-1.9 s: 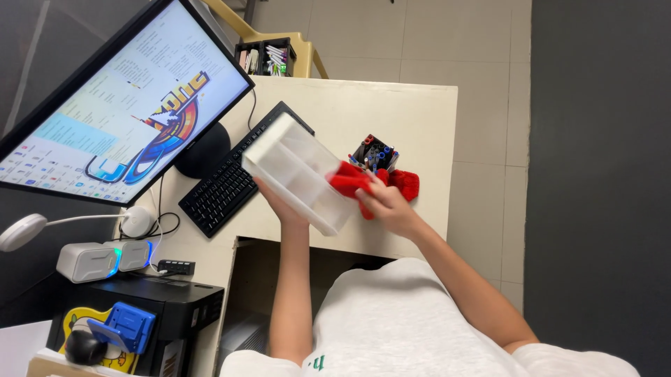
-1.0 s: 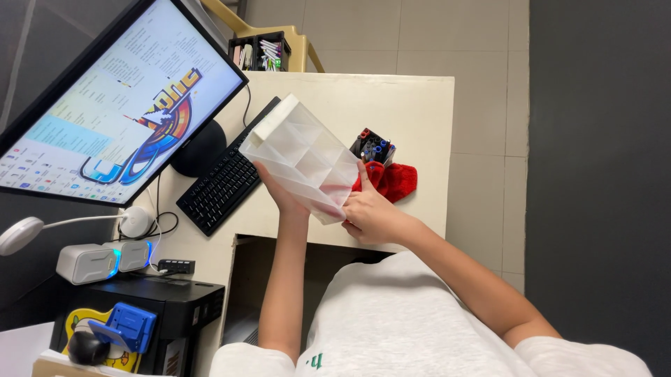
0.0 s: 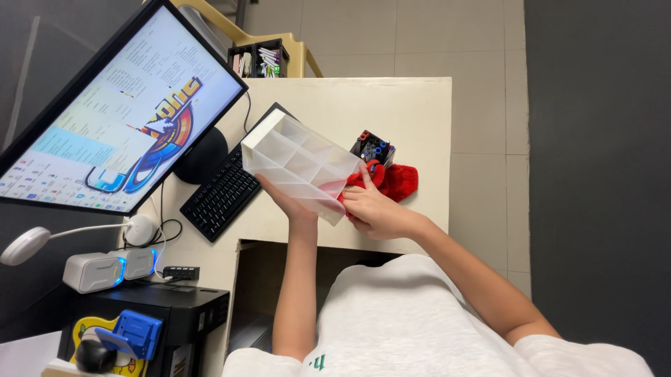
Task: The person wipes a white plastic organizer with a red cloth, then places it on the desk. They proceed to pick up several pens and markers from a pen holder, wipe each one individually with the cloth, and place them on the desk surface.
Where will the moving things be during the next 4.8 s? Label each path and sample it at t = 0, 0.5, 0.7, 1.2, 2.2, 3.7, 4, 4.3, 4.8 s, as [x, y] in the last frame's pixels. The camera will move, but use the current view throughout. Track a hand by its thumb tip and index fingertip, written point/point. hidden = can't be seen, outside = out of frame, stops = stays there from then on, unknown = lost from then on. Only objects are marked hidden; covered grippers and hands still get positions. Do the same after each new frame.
white plastic organizer: [301, 167] [284, 171] [283, 172] [303, 168] [307, 185] [374, 130] [382, 109] [417, 88] [406, 97]
red cloth: [388, 182] [375, 177] [371, 170] [387, 175] [384, 175] [394, 177] stops
left hand: [256, 178]/[271, 152] [244, 186]/[257, 157] [244, 186]/[257, 158] [248, 180]/[268, 154] [266, 185]/[279, 165] [334, 165]/[355, 135] [341, 142]/[360, 116] [392, 147]/[395, 140] [373, 172]/[357, 170]
right hand: [357, 217]/[356, 217] [379, 192]/[371, 171] [374, 191]/[358, 181] [364, 211]/[360, 207] [392, 187]/[387, 173] [446, 117]/[423, 113] [452, 90]/[424, 87] [429, 80]/[441, 43] [407, 94]/[397, 57]

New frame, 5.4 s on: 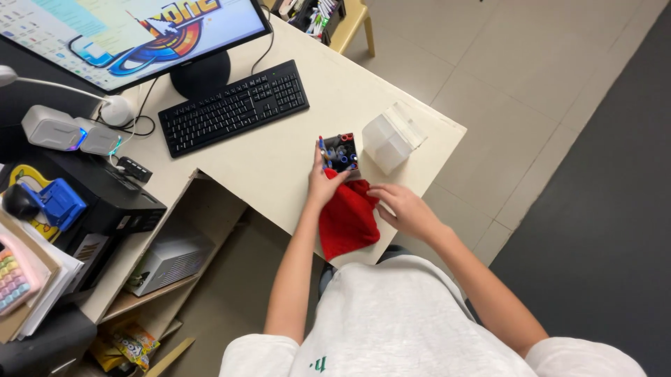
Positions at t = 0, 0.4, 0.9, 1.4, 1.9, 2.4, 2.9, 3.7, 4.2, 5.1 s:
red cloth: [348, 218] [348, 218] [348, 218] [320, 201] [329, 204] [313, 227] [330, 220] [334, 202] [319, 202] [339, 199]
square pen holder: [340, 155] [319, 146] [309, 151] [308, 143] stops
blue-capped clear pen: hidden hidden hidden hidden hidden hidden hidden [315, 168] [333, 169] hidden
left hand: [347, 171]/[312, 140] [331, 166]/[315, 124] [321, 171]/[319, 129] [316, 167]/[313, 142] [310, 186]/[308, 180] [326, 211]/[331, 205] [311, 181]/[314, 178] [314, 161]/[316, 154] [336, 163]/[336, 162] [348, 220]/[346, 217]
right hand: [378, 208]/[370, 191] [379, 166]/[411, 133] [399, 170]/[416, 137] [339, 218]/[355, 204] [365, 220]/[373, 208] [354, 212]/[349, 211] [338, 225]/[336, 208] [349, 205]/[352, 181] [344, 192]/[332, 184] [366, 195]/[375, 180]

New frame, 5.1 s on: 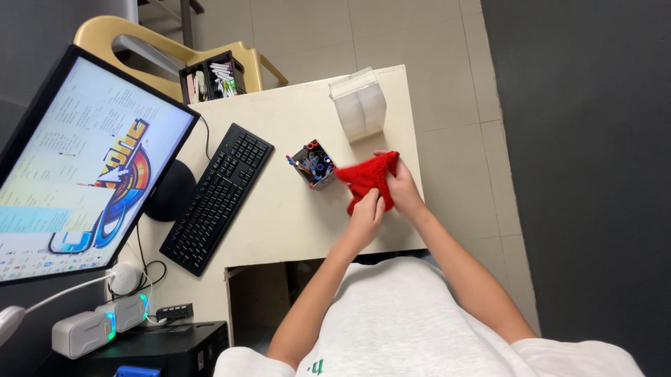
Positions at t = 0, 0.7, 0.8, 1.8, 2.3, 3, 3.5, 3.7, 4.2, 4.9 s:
red cloth: [368, 180] [379, 191] [378, 188] [372, 183] [369, 182] [369, 191] [356, 196] [357, 215] [370, 216] [379, 193]
blue-capped clear pen: hidden [369, 191] [373, 186] [309, 186] [307, 184] hidden hidden hidden [294, 205] [294, 205]
left hand: [384, 199]/[380, 199] [367, 196]/[366, 192] [369, 193]/[369, 184] [318, 189]/[313, 186] [312, 193]/[304, 191] [315, 161]/[314, 160] [319, 169]/[316, 170] [315, 166]/[312, 166] [365, 182]/[367, 177] [384, 221]/[374, 213]
right hand: [379, 167]/[374, 151] [397, 151]/[371, 158] [394, 150]/[365, 157] [361, 149]/[350, 161] [367, 151]/[352, 160] [384, 167]/[360, 172] [360, 195]/[345, 180] [356, 203]/[342, 198] [367, 199]/[354, 191] [399, 156]/[382, 164]

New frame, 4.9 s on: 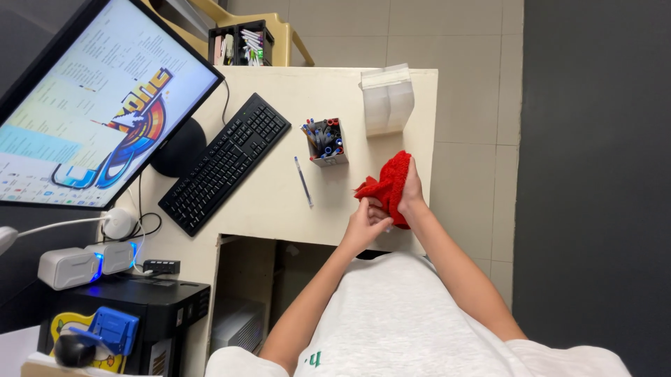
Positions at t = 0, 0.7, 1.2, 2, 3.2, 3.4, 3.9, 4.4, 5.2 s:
red cloth: [388, 188] [394, 190] [394, 188] [372, 211] [378, 196] [377, 197] [365, 201] [377, 192] [396, 198]
blue-capped clear pen: hidden hidden hidden [353, 155] [370, 188] [373, 193] [348, 207] [303, 192] [297, 186]
left hand: [389, 217]/[379, 207] [313, 197]/[304, 194] [332, 161]/[330, 153] [363, 167]/[366, 164] [377, 192]/[380, 195] [373, 196]/[373, 197] [351, 211]/[351, 205] [312, 204]/[311, 198] [349, 159]/[344, 146]
right hand: [415, 157]/[396, 161] [416, 163]/[395, 159] [418, 165]/[392, 160] [367, 185]/[359, 192] [389, 163]/[377, 170] [394, 164]/[372, 169] [364, 179]/[349, 179] [399, 162]/[380, 160] [422, 176]/[396, 163]

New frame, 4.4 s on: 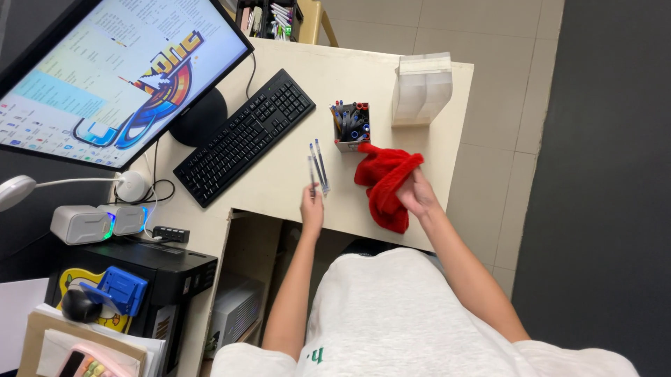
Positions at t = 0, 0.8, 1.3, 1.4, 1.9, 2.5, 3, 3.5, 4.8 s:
red cloth: [387, 185] [407, 192] [400, 178] [392, 176] [388, 198] [398, 185] [399, 183] [406, 182] [392, 178]
blue-capped clear pen: hidden hidden [360, 145] [367, 148] [364, 145] [404, 136] [413, 144] [393, 190] hidden
left hand: [319, 191]/[319, 185] [362, 148]/[358, 135] [353, 131]/[353, 124] [362, 135]/[363, 128] [373, 160]/[379, 151] [381, 181]/[379, 176] [384, 183]/[384, 184] [382, 206]/[382, 208] [338, 152]/[335, 144]
right hand: [413, 157]/[393, 152] [435, 172]/[410, 157] [389, 177]/[386, 181] [382, 169]/[376, 163] [382, 178]/[375, 162] [392, 165]/[387, 158] [394, 164]/[390, 153] [410, 155]/[409, 159] [400, 152]/[386, 150]

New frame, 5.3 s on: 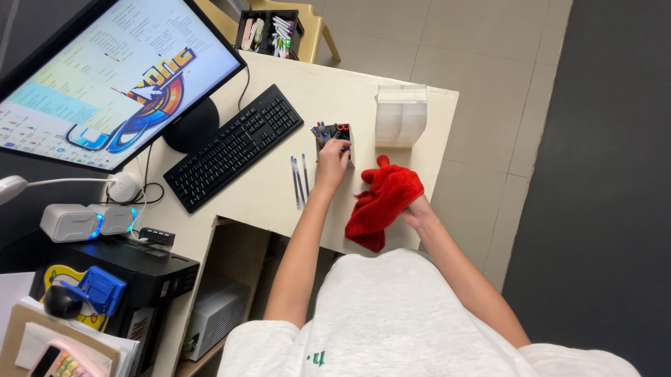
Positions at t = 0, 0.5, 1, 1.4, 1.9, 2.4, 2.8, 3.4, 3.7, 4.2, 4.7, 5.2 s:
red cloth: [384, 200] [368, 189] [374, 203] [375, 208] [375, 206] [381, 200] [383, 204] [382, 198] [381, 202] [381, 208] [374, 212] [374, 211]
black pen: hidden [342, 149] [350, 169] [342, 176] [364, 176] [380, 176] [379, 197] [368, 206] [350, 205] [316, 181] [328, 198] [328, 198]
left hand: [348, 151]/[349, 143] [338, 153]/[340, 140] [363, 183]/[362, 168] [350, 183]/[351, 177] [348, 191]/[358, 186] [382, 208]/[379, 205] [378, 216]/[370, 210] [364, 215]/[364, 212] [337, 214]/[341, 216] [319, 199]/[309, 192] [317, 165]/[317, 162] [327, 164]/[323, 159]
right hand: [393, 176]/[381, 171] [360, 186]/[358, 168] [367, 181]/[355, 173] [372, 192]/[367, 182] [363, 196]/[358, 192] [379, 180]/[375, 197] [373, 186]/[377, 190] [390, 170]/[378, 171] [397, 174]/[390, 172] [400, 182]/[392, 180] [385, 187]/[371, 182] [382, 189]/[369, 186]

